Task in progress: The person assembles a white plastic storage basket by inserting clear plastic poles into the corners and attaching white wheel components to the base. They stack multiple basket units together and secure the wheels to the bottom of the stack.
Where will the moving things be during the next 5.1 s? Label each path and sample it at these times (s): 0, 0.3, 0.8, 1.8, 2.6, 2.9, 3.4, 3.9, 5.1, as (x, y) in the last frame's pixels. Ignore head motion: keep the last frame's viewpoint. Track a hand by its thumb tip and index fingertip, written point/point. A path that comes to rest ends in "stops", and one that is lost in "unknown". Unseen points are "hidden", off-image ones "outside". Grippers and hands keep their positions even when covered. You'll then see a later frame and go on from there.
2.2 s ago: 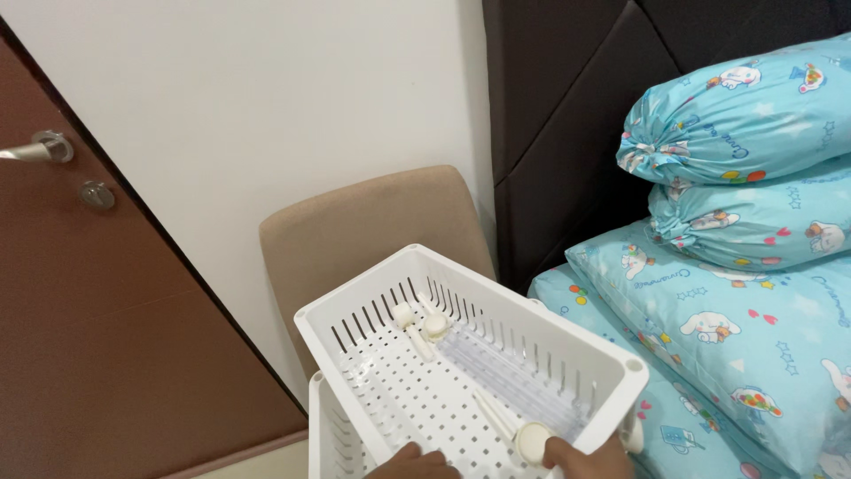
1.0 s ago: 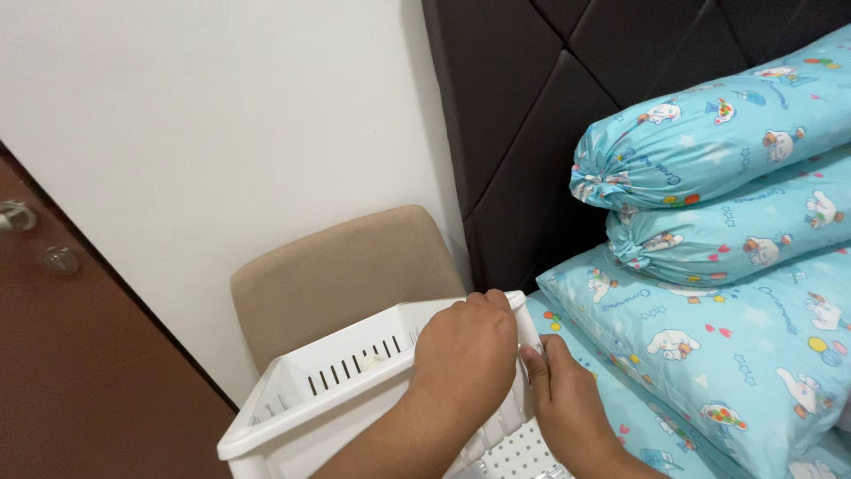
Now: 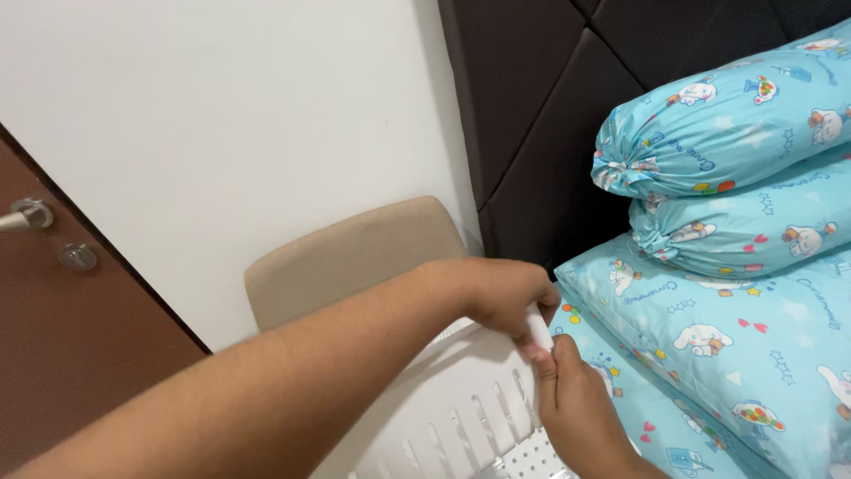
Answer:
white slotted plastic basket: (425, 406) (427, 395) (439, 395) (435, 399) (450, 400) (450, 387) (436, 401) (419, 431) (421, 450)
white caster wheel with stem: (543, 339) (544, 332) (550, 349) (543, 345) (546, 370) (543, 384) (537, 397) outside outside
left hand: (528, 361)/(541, 330) (536, 345)/(540, 324) (538, 353)/(543, 330) (533, 342)/(538, 324) (546, 340)/(549, 324) (553, 339)/(555, 324) (544, 351)/(548, 333) (570, 412)/(575, 404) (319, 456)/(275, 440)
right hand: (537, 353)/(552, 368) (541, 349)/(552, 363) (545, 361)/(555, 369) (539, 355)/(551, 366) (543, 359)/(556, 366) (549, 357)/(569, 368) (546, 373)/(562, 399) (622, 382)/(646, 398) (514, 436)/(518, 403)

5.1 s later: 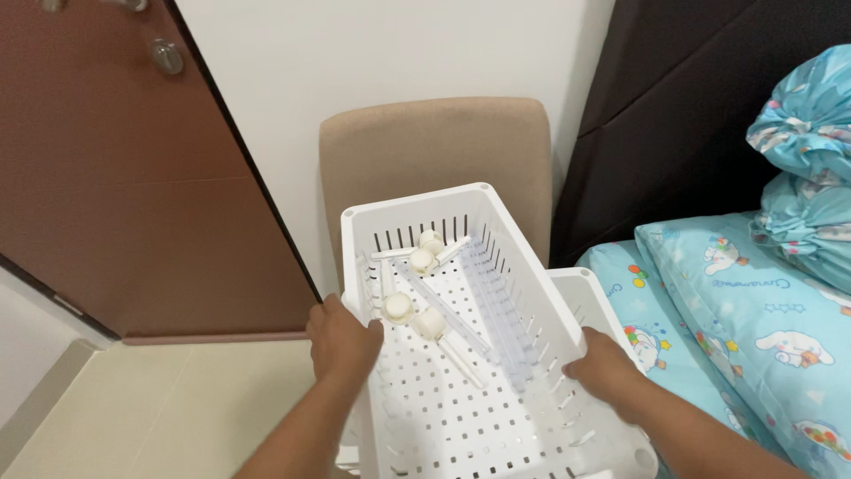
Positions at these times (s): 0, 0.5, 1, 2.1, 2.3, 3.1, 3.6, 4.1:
white slotted plastic basket: (459, 353) (509, 353) (489, 348) (496, 360) (501, 354) (493, 316) (493, 293) (508, 211)
white slotted plastic basket: (592, 359) (592, 359) (592, 359) (592, 359) (592, 359) (504, 408) (496, 382) (509, 326)
white slotted plastic basket: (521, 464) (521, 464) (521, 464) (521, 464) (521, 464) (496, 433) (490, 421) (503, 395)
flat white plastic base tray: hidden hidden hidden hidden hidden (492, 444) (490, 437) (500, 413)
left hand: (375, 325)/(337, 298) (434, 392)/(444, 388) (494, 406)/(502, 406) (353, 430)/(347, 437) (333, 413)/(344, 428) (336, 420)/(349, 419) (352, 420)/(346, 401) (313, 379)/(314, 374)
right hand: (563, 369)/(572, 342) (604, 266)/(609, 245) (678, 381)/(694, 359) (664, 391)/(672, 353) (694, 391)/(684, 403) (639, 425)/(627, 417) (625, 403)/(613, 395) (700, 383)/(688, 363)

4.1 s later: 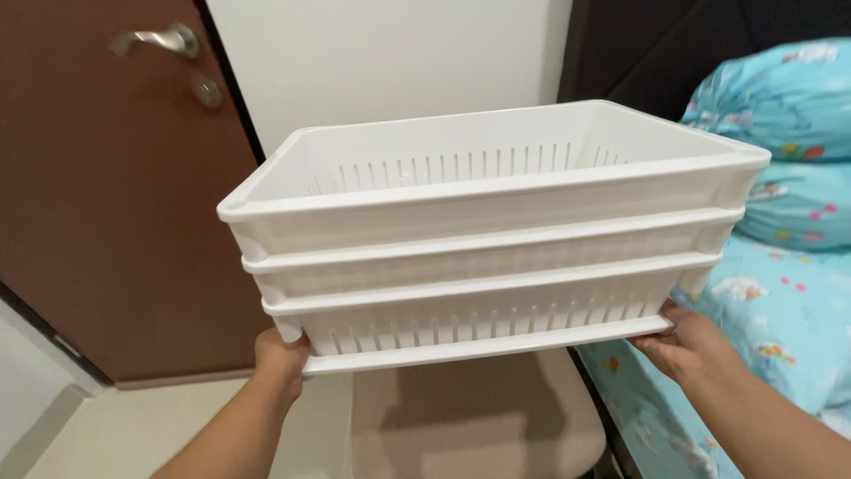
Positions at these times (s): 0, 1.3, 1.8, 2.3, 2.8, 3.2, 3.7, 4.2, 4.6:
white slotted plastic basket: (485, 180) outside outside outside outside outside outside (486, 206) (473, 272)
white slotted plastic basket: (492, 263) outside (493, 34) outside outside outside (475, 67) (509, 296) (490, 346)
white slotted plastic basket: (489, 313) (452, 66) (487, 162) outside outside outside (474, 158) (505, 341) (489, 377)
flat white plastic base tray: (489, 347) (443, 135) (481, 217) (486, 35) outside (400, 3) (463, 208) (499, 368) (481, 398)
left hand: (312, 323)/(312, 324) (146, 93)/(171, 127) (213, 193)/(225, 216) (123, 54)/(180, 69) outside (91, 24)/(108, 39) (222, 216)/(231, 205) (316, 360)/(319, 350) (338, 396)/(338, 390)
right hand: (663, 306)/(652, 296) (725, 77)/(700, 75) (739, 141)/(711, 137) outside outside outside (672, 151)/(651, 147) (663, 328)/(645, 322) (614, 366)/(600, 363)

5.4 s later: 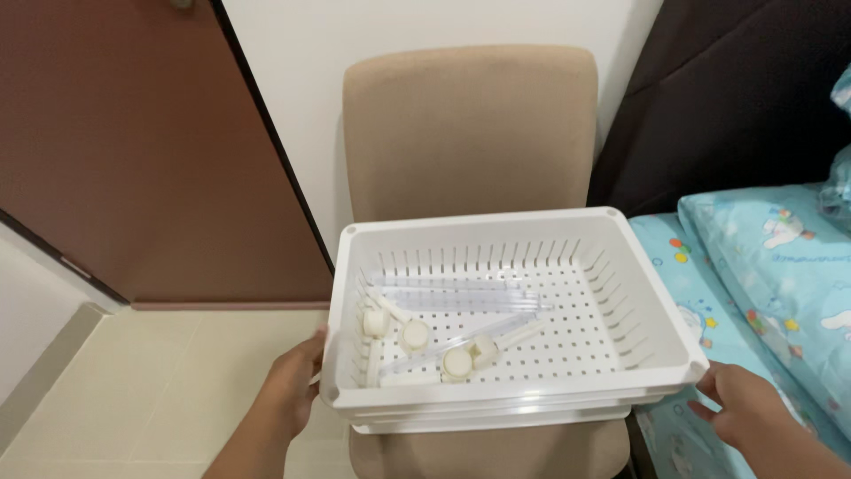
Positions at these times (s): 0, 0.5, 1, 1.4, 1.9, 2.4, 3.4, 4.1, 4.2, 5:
white slotted plastic basket: (503, 313) (508, 304) (514, 119) outside outside outside (554, 174) (510, 237) (512, 259) (488, 291)
bunch of clear plastic poles: (459, 295) (459, 295) (459, 295) (459, 295) (459, 295) (552, 97) (543, 243) (510, 290) stops
left hand: (321, 331)/(340, 339) (341, 355)/(340, 334) (234, 184)/(234, 171) (179, 26)/outside (154, 104)/(161, 61) (155, 113)/(157, 49) (226, 303)/(249, 254) (275, 326)/(290, 290) (296, 322)/(310, 294) (324, 358)/(330, 343)
right hand: (704, 383)/(701, 364) (680, 335)/(679, 328) (783, 175)/(778, 152) outside (731, 79)/outside (655, 134)/(625, 60) (631, 263)/(593, 215) (762, 247)/(779, 229) (747, 276)/(755, 271) (661, 330)/(681, 311)

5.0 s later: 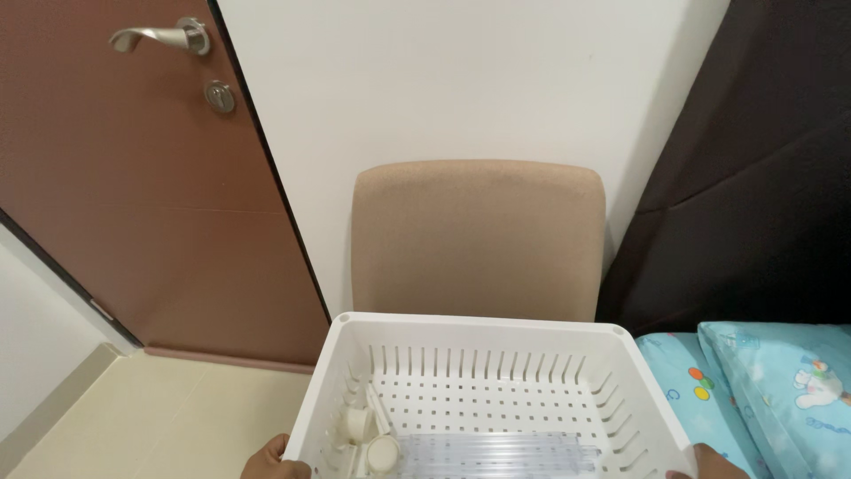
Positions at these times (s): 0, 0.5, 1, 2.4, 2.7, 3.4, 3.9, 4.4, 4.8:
white slotted plastic basket: (479, 412) (484, 424) (500, 423) stops
white caster wheel with stem: (358, 424) (358, 424) (358, 424) (426, 436) (409, 415) (452, 397) (294, 428) (265, 451) outside
left hand: (298, 471)/(308, 451) (324, 466)/(306, 420) outside/(371, 442) outside/(404, 466) (421, 428)/(418, 457) (403, 380)/(407, 387) (313, 345)/(327, 350) (282, 388)/(295, 394) (403, 426)/(395, 424)
right hand: (672, 471)/(697, 449) outside/(670, 435) outside outside outside (478, 385)/(469, 403) outside outside outside

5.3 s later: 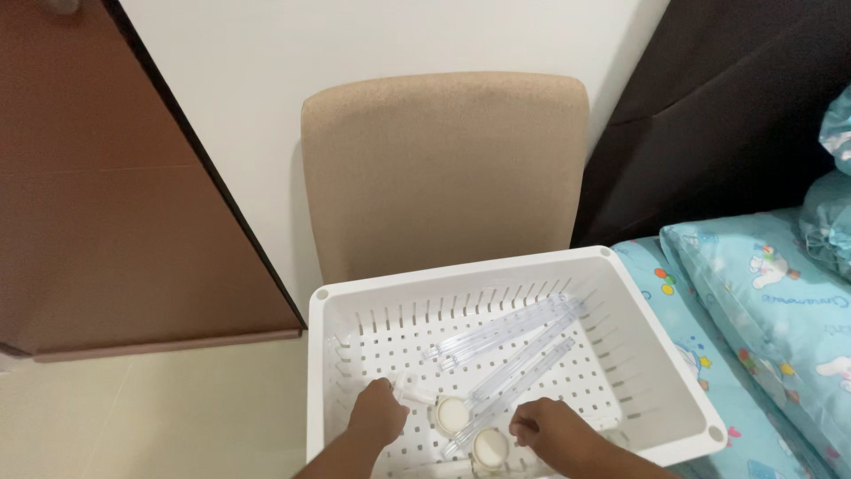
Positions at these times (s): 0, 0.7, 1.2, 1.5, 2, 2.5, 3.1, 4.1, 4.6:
clear plastic pole: (499, 329) (519, 325) (487, 310) (414, 290) (380, 250) (323, 232) (298, 232) (315, 205) (314, 206)
left hand: (404, 409)/(387, 393) (468, 367)/(451, 356) (451, 320)/(442, 326) (362, 271)/(358, 274) (324, 292)/(327, 292) (339, 299)/(333, 290) (335, 299)/(328, 296) (336, 287)/(324, 283) (335, 287)/(326, 286)
right hand: (517, 433)/(520, 436) (564, 330)/(563, 334) (498, 329)/(486, 297) (460, 322)/(459, 324) (439, 217)/(443, 218) (316, 203)/(324, 191) (271, 211)/(300, 217) (309, 254)/(331, 258) (308, 255)/(332, 259)

